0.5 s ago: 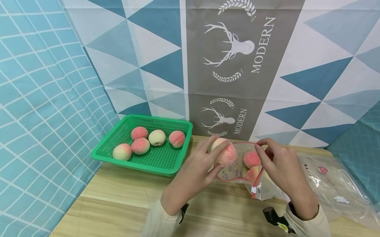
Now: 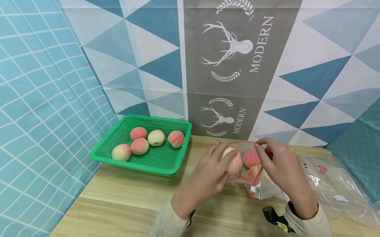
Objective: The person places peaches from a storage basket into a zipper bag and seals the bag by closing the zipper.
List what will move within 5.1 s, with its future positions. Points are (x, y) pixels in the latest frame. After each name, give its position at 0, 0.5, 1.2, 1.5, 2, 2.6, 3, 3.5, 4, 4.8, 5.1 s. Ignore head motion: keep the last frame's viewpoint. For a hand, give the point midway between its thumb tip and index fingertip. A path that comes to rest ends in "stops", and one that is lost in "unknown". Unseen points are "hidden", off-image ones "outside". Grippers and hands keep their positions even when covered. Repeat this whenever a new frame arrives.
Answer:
pink and cream peach: (232, 161) (234, 170) (240, 168) stops
left hand: (231, 164) (230, 175) (228, 178) (230, 176) (224, 166) (206, 150) (197, 146) (182, 140) (175, 143) (138, 140) (133, 140)

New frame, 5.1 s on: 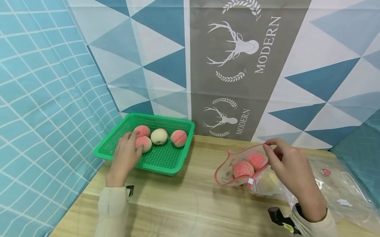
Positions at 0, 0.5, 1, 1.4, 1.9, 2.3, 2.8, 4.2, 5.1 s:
pink and cream peach: (124, 151) (125, 150) (125, 149) (127, 151) (129, 154) (130, 156) (129, 153) (131, 137) (146, 134)
left hand: (136, 138) (128, 142) (122, 145) (122, 149) (121, 153) (123, 159) (125, 156) (126, 136) (140, 133)

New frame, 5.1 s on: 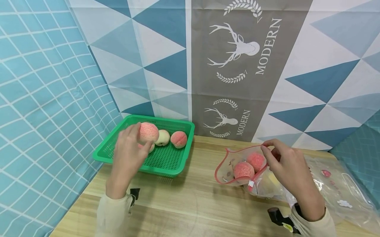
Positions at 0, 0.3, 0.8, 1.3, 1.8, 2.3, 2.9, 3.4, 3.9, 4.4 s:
pink and cream peach: (148, 134) (153, 135) (165, 136) (177, 139) (188, 144) (197, 149) (216, 159) (228, 170) (234, 182) (237, 177)
left hand: (142, 134) (147, 135) (160, 138) (172, 142) (183, 147) (194, 151) (213, 162) (224, 172) (232, 183) (231, 183)

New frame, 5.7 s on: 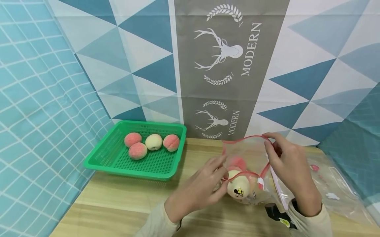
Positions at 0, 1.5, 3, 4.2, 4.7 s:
pink and cream peach: (230, 171) (230, 171) (236, 182) (223, 200) (218, 204)
pink and cream peach: (239, 186) (239, 193) (238, 198) (251, 192) (245, 192)
clear Mickey Mouse bag with red zipper: (248, 173) (242, 178) (239, 183) (231, 181) (227, 183)
left hand: (222, 182) (192, 157) (224, 160) (203, 147) (206, 146)
right hand: (263, 141) (256, 142) (241, 186) (271, 163) (257, 166)

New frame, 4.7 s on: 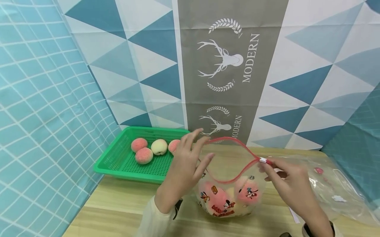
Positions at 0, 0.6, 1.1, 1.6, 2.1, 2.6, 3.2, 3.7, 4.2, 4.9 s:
pink and cream peach: (221, 200) hidden hidden (219, 216) (218, 216) (216, 215) (215, 216) (214, 215) (215, 213) (215, 210)
pink and cream peach: (248, 192) (242, 208) (239, 210) (238, 210) (238, 210) (237, 208) (237, 207) (237, 205) stops
clear Mickey Mouse bag with red zipper: (230, 184) (225, 199) (225, 200) (224, 200) (224, 199) (223, 199) (222, 198) (222, 197) stops
left hand: (210, 148) (241, 187) (237, 187) (236, 187) (234, 187) (233, 186) (229, 185) (226, 181) (225, 179) (225, 178)
right hand: (259, 166) (238, 188) (239, 193) (238, 192) (240, 192) (240, 190) (244, 188) (250, 186) (246, 187) (253, 184)

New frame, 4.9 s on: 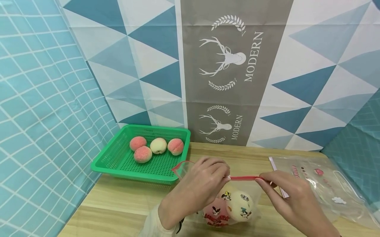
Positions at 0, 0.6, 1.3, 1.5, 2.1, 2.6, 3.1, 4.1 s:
pink and cream peach: (216, 212) (219, 209) (220, 207) (221, 205) (224, 204) (225, 202) (226, 202) (229, 200)
pink and cream peach: (240, 205) (243, 204) (245, 203) (245, 201) (247, 200) (248, 199) (249, 199) (252, 198)
clear Mickey Mouse bag with red zipper: (225, 197) (227, 196) (228, 193) (229, 192) (231, 191) (231, 190) (232, 189) (234, 187)
left hand: (226, 179) (222, 175) (217, 172) (215, 170) (211, 168) (207, 166) (204, 164) (195, 159)
right hand: (256, 186) (261, 181) (266, 177) (269, 175) (272, 172) (274, 170) (275, 169) (278, 167)

